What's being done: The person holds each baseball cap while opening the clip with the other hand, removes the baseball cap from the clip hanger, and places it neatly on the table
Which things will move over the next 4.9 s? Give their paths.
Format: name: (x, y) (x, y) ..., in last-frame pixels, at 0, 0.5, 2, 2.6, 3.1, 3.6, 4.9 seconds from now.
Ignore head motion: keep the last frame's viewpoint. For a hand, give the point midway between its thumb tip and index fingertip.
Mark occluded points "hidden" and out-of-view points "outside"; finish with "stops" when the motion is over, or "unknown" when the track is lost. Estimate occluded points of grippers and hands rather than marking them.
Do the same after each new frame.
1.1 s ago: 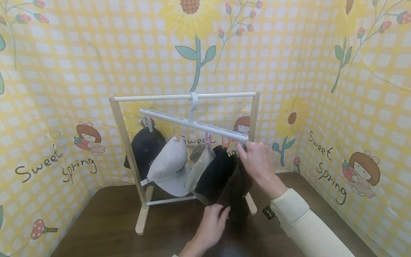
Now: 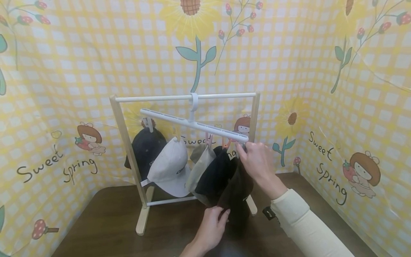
brown Colorado baseball cap: (237, 195) (237, 196) (240, 204) (240, 206) (241, 211) (246, 218) (254, 228)
left hand: (224, 212) (224, 213) (224, 217) (221, 218) (220, 219) (221, 226) (226, 222)

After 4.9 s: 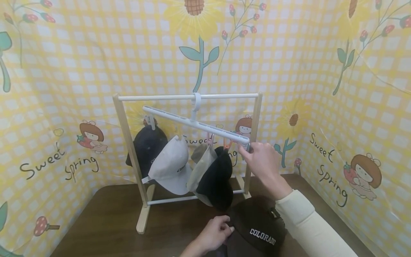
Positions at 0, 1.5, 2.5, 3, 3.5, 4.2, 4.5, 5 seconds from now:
left hand: (226, 222) (229, 225) (229, 229) (228, 234) (228, 232) (221, 222) (218, 220) (212, 212)

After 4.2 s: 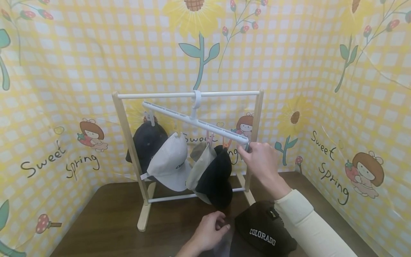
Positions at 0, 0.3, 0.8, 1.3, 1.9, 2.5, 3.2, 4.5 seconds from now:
left hand: (221, 220) (218, 218) (213, 210) (210, 200) (210, 200) (211, 202) stops
right hand: (236, 152) (237, 152) (236, 152) (237, 152) (235, 152) (235, 152) (236, 153) (220, 147)

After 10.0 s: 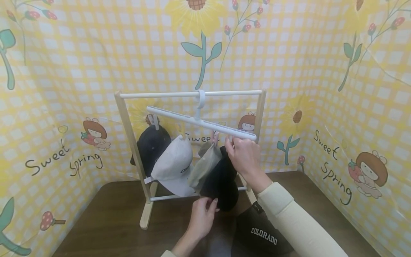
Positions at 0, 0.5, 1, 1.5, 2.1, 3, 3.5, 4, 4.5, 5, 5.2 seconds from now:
plain black baseball cap: (221, 181) (222, 184) (222, 184) (221, 185) (220, 191) (205, 202) (201, 216) (216, 231) stops
left hand: (211, 202) (211, 204) (211, 203) (211, 205) (204, 205) (180, 206) (176, 209) (181, 239) (185, 209) (191, 192) (194, 193)

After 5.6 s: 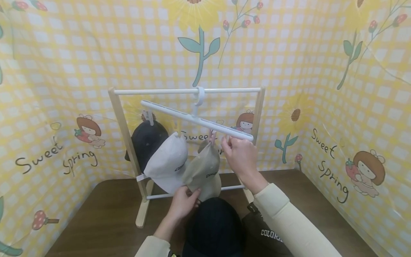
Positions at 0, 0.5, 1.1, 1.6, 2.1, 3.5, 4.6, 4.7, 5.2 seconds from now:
khaki baseball cap: (203, 171) (203, 170) (202, 173) (196, 175) (196, 174) (194, 169) stops
white clip hanger: (195, 119) (196, 120) (195, 120) (195, 120) (195, 121) (200, 119) (203, 118) stops
left hand: (194, 189) (191, 190) (192, 191) (192, 191) (193, 192) (185, 186) (189, 185) stops
right hand: (221, 146) (223, 144) (213, 138) (204, 136) (206, 136) (210, 136) (213, 136) stops

